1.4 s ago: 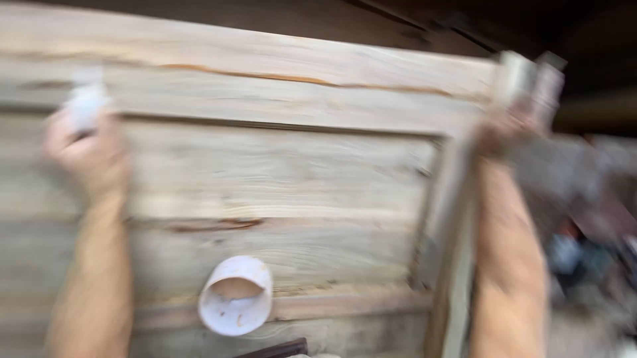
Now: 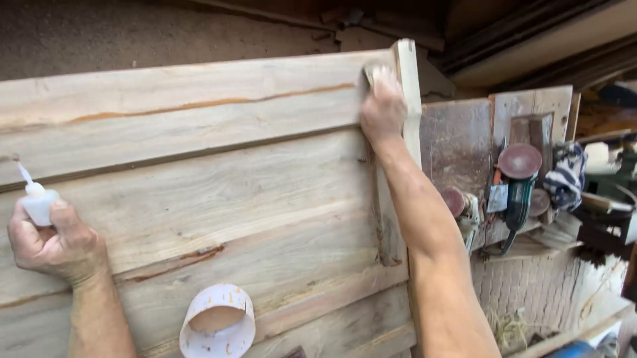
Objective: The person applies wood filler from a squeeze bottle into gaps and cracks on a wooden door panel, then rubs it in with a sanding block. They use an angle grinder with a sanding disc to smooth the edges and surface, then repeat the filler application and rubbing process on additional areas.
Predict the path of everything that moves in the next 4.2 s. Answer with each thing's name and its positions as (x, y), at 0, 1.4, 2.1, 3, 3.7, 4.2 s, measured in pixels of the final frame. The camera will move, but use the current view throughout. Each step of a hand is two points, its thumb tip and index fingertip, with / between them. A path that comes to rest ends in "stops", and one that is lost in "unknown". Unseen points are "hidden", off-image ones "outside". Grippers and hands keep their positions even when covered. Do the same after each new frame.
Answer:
small white squeeze bottle: (40, 204) (45, 221) (42, 230) (2, 273) outside outside
worn round sandpaper pad: (376, 78) (294, 105) (316, 91) (64, 151) outside outside
left hand: (50, 207)/(37, 197) (57, 220)/(44, 216) (56, 230)/(38, 223) (19, 275)/outside outside outside
right hand: (379, 89)/(369, 91) (299, 111)/(276, 106) (318, 101)/(298, 82) (74, 168)/(42, 157) outside outside

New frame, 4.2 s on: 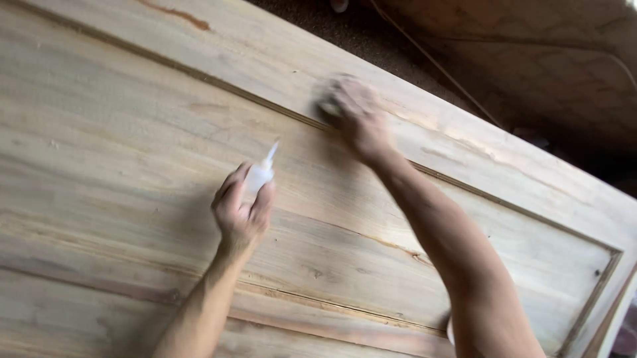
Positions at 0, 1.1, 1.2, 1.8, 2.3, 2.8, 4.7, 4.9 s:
small white squeeze bottle: (259, 178) (334, 119) (298, 105) (211, 70) (233, 79) (190, 91) (205, 350) outside
worn round sandpaper pad: (338, 97) (489, 146) (487, 146) (483, 144) (487, 141) (309, 64) (364, 298) outside
left hand: (271, 182)/(256, 169) (338, 125)/(329, 131) (305, 113)/(296, 118) (219, 75)/(209, 90) (242, 84)/(234, 86) (198, 96)/(188, 88) (195, 357)/(203, 342) unknown
right hand: (336, 114)/(331, 95) (476, 168)/(482, 140) (477, 167)/(479, 139) (475, 161)/(475, 138) (475, 161)/(478, 135) (307, 89)/(306, 58) (367, 312)/(359, 300) outside

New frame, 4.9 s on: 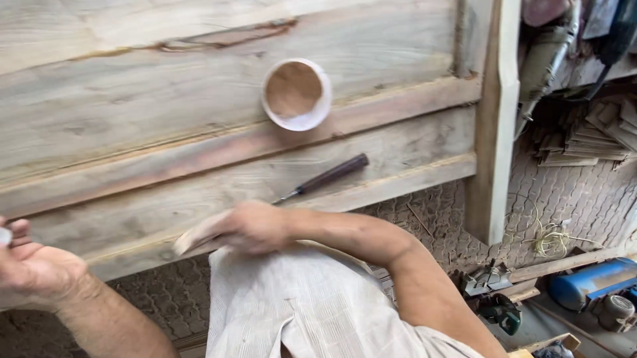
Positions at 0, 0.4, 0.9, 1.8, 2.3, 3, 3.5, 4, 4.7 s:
small white squeeze bottle: (31, 236) (189, 249) (216, 288) (253, 217) outside outside outside (257, 127) (357, 118)
worn round sandpaper pad: (199, 237) (434, 110) (421, 84) outside outside (409, 13) outside (294, 141) hidden
white plastic cup of wood powder: (297, 94) (297, 94) (297, 94) (297, 94) (297, 94) (297, 94) (297, 94) (297, 94) (363, 114)
right hand: (221, 243)/(196, 240) (442, 136)/(441, 115) (426, 111)/(430, 89) outside outside outside outside (321, 149)/(320, 148) (373, 163)/(370, 162)

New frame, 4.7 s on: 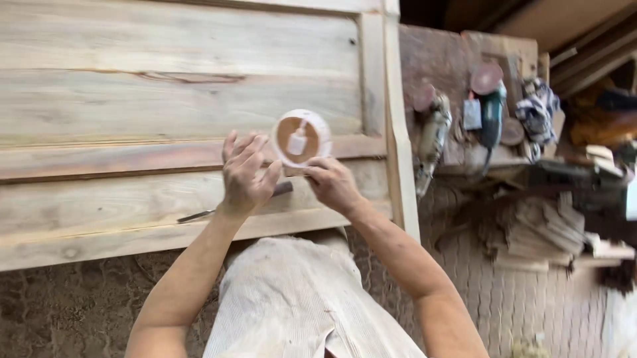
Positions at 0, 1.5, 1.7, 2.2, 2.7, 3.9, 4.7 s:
small white squeeze bottle: (298, 141) (471, 70) stops
white plastic cup of wood powder: (302, 138) (475, 74) stops
chisel with dark wooden handle: (277, 189) (277, 189) (277, 189) (277, 189) (277, 189) (424, 126) (432, 110)
beige angle grinder with red cord: (433, 137) (425, 114) (443, 141) (444, 325) (297, 276) (262, 337) (209, 168)
left hand: (282, 161)/(271, 161) (354, 249)/(342, 239) (338, 254)/(329, 244) (273, 208)/(269, 215) (305, 310)/(323, 279) (283, 349)/(272, 326) (221, 199)/(219, 171)
right hand: (308, 176)/(304, 173) (424, 122)/(446, 113) (446, 154)/(451, 146) (444, 344)/(449, 325) (324, 319)/(324, 287) (423, 151)/(425, 145) (236, 256)/(238, 232)

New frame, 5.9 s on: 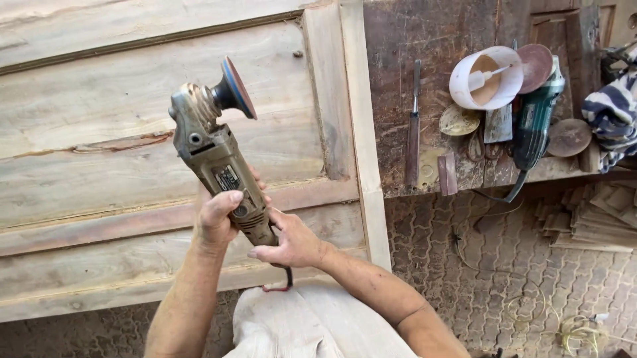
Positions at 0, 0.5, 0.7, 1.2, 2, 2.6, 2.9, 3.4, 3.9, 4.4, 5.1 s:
beige angle grinder with red cord: (221, 169) outside (264, 44) (303, 37) (266, 64) (318, 148) (333, 232) (323, 194) (291, 38) (298, 10) (327, 144)
left hand: (240, 194)/(242, 164) (273, 18)/outside (291, 3)/(285, 12) (289, 61)/(287, 23) (293, 46)/(290, 48) (318, 166)/(303, 134) (325, 257)/(316, 223) (316, 218)/(308, 190) (292, 30)/(293, 34) outside (323, 145)/(332, 145)
right hand: (254, 255)/(257, 219) (360, 215)/(383, 189) (359, 216)/(382, 189) (368, 211)/(385, 187) (369, 214)/(384, 189) (373, 211)/(387, 186) (380, 216)/(392, 192) (376, 208)/(388, 186) (380, 207)/(392, 184) (378, 209)/(390, 186) (384, 205)/(393, 182)

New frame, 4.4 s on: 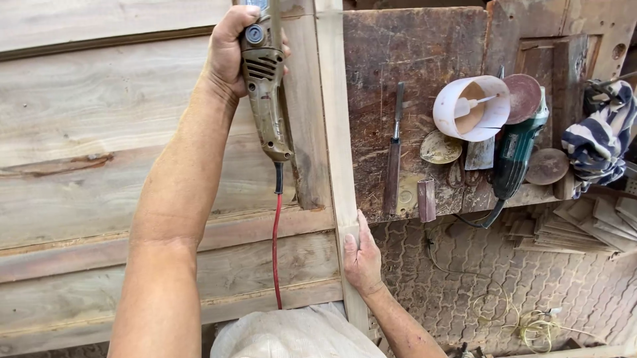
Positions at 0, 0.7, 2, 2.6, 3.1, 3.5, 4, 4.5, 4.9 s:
beige angle grinder with red cord: (257, 30) (292, 181) (242, 57) (280, 106) (301, 262) (243, 300) (65, 344) (215, 305) (228, 310)
left hand: (252, 12)/(272, 16) (288, 183)/(298, 181) outside/(267, 21) (275, 129)/(267, 96) (295, 285)/(288, 255) (245, 323)/(226, 289) (92, 341)/(47, 347) (218, 326)/(193, 299) (238, 340)/(211, 312)
right hand: (349, 238)/(361, 213) (354, 237)/(364, 210) (341, 265)/(370, 239) (344, 265)/(371, 239) (337, 274)/(363, 248) (337, 275)/(364, 253) (350, 260)/(371, 241) (302, 310)/(310, 296) (221, 344)/(216, 313)

